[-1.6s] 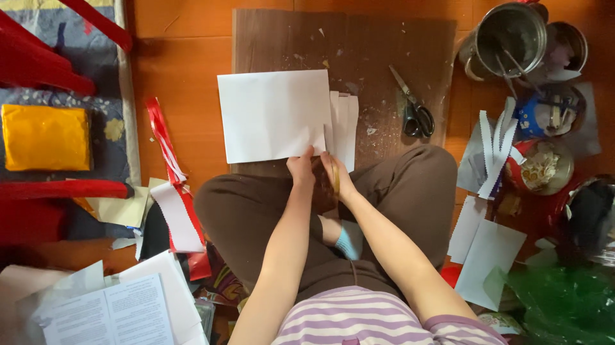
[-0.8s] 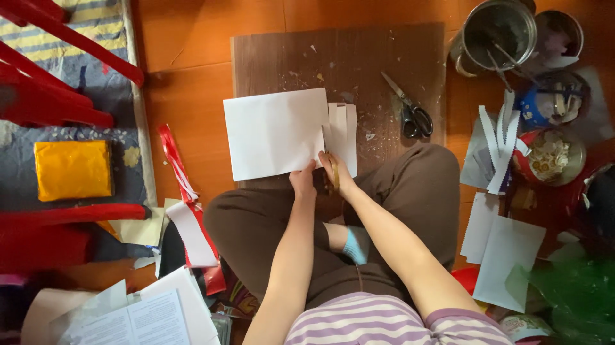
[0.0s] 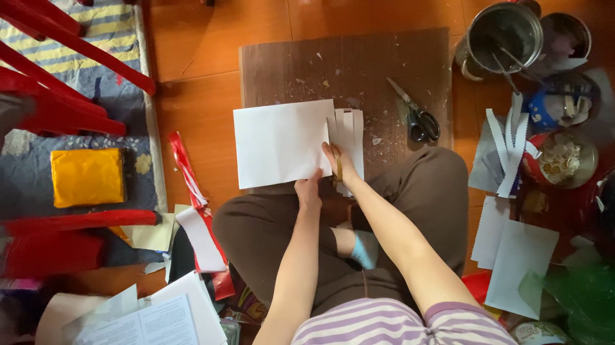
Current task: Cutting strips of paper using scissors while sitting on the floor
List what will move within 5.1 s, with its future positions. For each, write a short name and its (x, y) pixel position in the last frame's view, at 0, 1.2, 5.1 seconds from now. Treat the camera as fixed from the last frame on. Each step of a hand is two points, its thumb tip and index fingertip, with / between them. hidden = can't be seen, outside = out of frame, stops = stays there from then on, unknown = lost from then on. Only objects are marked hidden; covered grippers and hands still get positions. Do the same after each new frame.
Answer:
white paper sheet: (283, 144) (283, 149) (240, 151)
gold-handled scissors: (332, 151) (331, 138) (391, 135)
right hand: (320, 144)/(325, 153) (317, 127)/(323, 140) (384, 128)/(380, 130)

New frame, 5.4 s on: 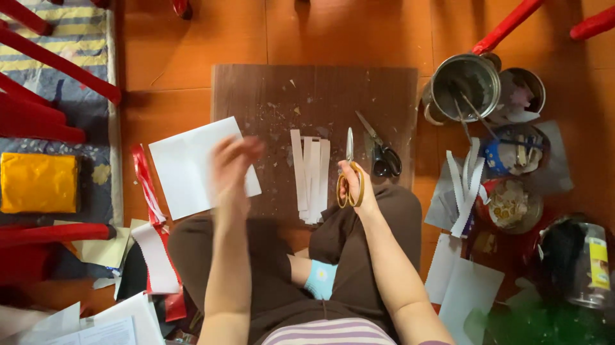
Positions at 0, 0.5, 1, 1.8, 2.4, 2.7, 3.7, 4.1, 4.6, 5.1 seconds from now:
gold-handled scissors: (350, 170) (350, 171) (348, 173) outside outside outside (278, 330) (271, 317) (311, 295) (255, 339)
narrow white paper strip: (299, 170) (299, 170) (280, 204) (213, 336) outside outside outside outside (244, 341) (163, 342)
left hand: (257, 194)/(248, 185) (296, 143)/(290, 130) (263, 180)/(266, 180) (204, 304)/(200, 279) (224, 324)/(220, 296) (230, 324)/(225, 295) (237, 321)/(242, 330) (246, 341)/outside (231, 343)/(239, 344) (167, 315)/(183, 301)
right hand: (342, 162)/(340, 166) (344, 165)/(339, 167) (341, 166)/(336, 169) outside outside outside (291, 324)/(263, 329) outside/(257, 311) (286, 309)/(294, 283) outside/(245, 327)

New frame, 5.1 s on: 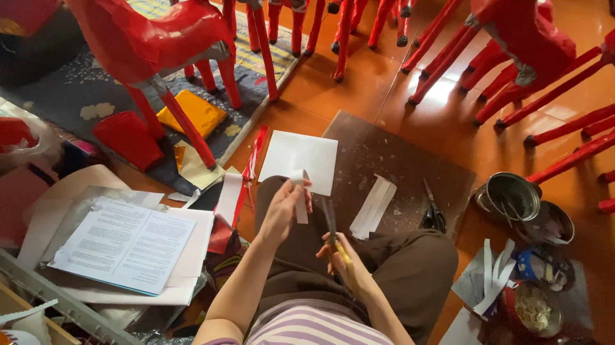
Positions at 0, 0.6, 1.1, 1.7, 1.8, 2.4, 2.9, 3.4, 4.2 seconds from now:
gold-handled scissors: (335, 243) (325, 247) (322, 250) (322, 252) (322, 252) (319, 250) stops
narrow white paper strip: (300, 192) (301, 196) (296, 196) (301, 199) (302, 200) (296, 183) (297, 188) (303, 201) (311, 228)
left hand: (301, 186)/(311, 186) (297, 186)/(307, 183) (291, 185)/(299, 181) (298, 191)/(306, 187) (299, 192)/(306, 188) (295, 187)/(304, 187) (296, 187)/(307, 190) (296, 180)/(309, 184) (301, 186)/(312, 193)
right hand: (336, 250)/(324, 240) (320, 256)/(313, 239) (312, 262)/(311, 242) (309, 262)/(311, 245) (309, 262)/(310, 244) (308, 257)/(309, 246) (309, 256)/(310, 247) (312, 257)/(313, 245) (311, 251)/(314, 244)

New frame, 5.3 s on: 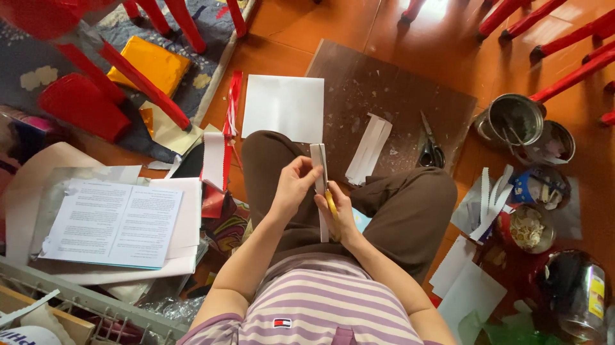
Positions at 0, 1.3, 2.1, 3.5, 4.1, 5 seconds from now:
gold-handled scissors: (328, 194) (316, 202) (316, 203) (323, 201) stops
narrow white paper strip: (320, 187) (280, 144) (285, 153) (303, 166) (312, 177) (310, 183)
left hand: (324, 168)/(319, 168) (278, 127)/(291, 131) (279, 130)/(297, 140) (288, 134)/(307, 146) (305, 150)/(303, 151) (309, 159)/(307, 159)
right hand: (316, 197)/(317, 190) (305, 210)/(305, 192) (304, 209)/(306, 202) (310, 205)/(315, 200) (312, 203)/(315, 196) (311, 200)/(315, 196)

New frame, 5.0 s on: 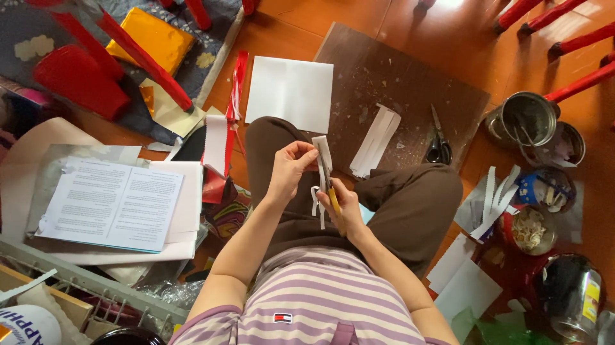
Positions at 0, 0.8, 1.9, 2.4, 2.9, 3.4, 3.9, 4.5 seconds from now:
gold-handled scissors: (332, 192) (333, 192) (340, 192) (372, 170) (372, 163) (355, 171) (361, 173) (366, 172)
narrow white paper strip: (322, 177) (311, 150) (303, 154) (306, 201) (237, 136) (242, 166) stops
left hand: (318, 150)/(316, 150) (302, 136)/(298, 136) (302, 150)/(299, 148) (336, 196)/(337, 191) (247, 148)/(249, 142) (245, 172)/(236, 159) (231, 180)/(226, 176) (244, 174)/(238, 168)
right hand: (318, 192)/(322, 189) (325, 202)/(321, 188) (336, 204)/(331, 188) (352, 185)/(358, 164) (356, 170)/(361, 158) (345, 174)/(345, 168) (350, 176)/(350, 171) (354, 173)/(357, 166)

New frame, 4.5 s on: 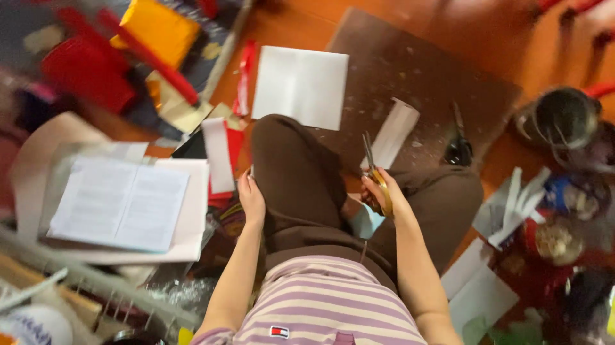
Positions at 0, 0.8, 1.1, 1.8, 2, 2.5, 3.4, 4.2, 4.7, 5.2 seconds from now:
gold-handled scissors: (376, 176) (436, 144) (434, 141) (435, 143) (435, 145) (464, 139) (362, 235) (368, 231) (372, 228) (372, 224)
bunch of white paper strips: (391, 135) (391, 142) (388, 144) (395, 147) (392, 151) (406, 143) (321, 187) (320, 184) (330, 197) (335, 194)
left hand: (249, 177)/(243, 170) (403, 126)/(399, 121) (408, 123)/(399, 123) (411, 135)/(409, 130) (408, 139)/(409, 138) (415, 142)/(413, 139) (322, 175)/(320, 173) (322, 182)/(320, 181) (337, 194)/(342, 171) (346, 186)/(343, 197)
right hand: (362, 178)/(366, 170) (430, 136)/(428, 134) (428, 134)/(426, 132) (430, 135)/(427, 134) (429, 137)/(426, 135) (468, 137)/(458, 128) (381, 257)/(338, 229) (385, 249)/(345, 228) (387, 241)/(347, 222) (391, 233)/(348, 213)

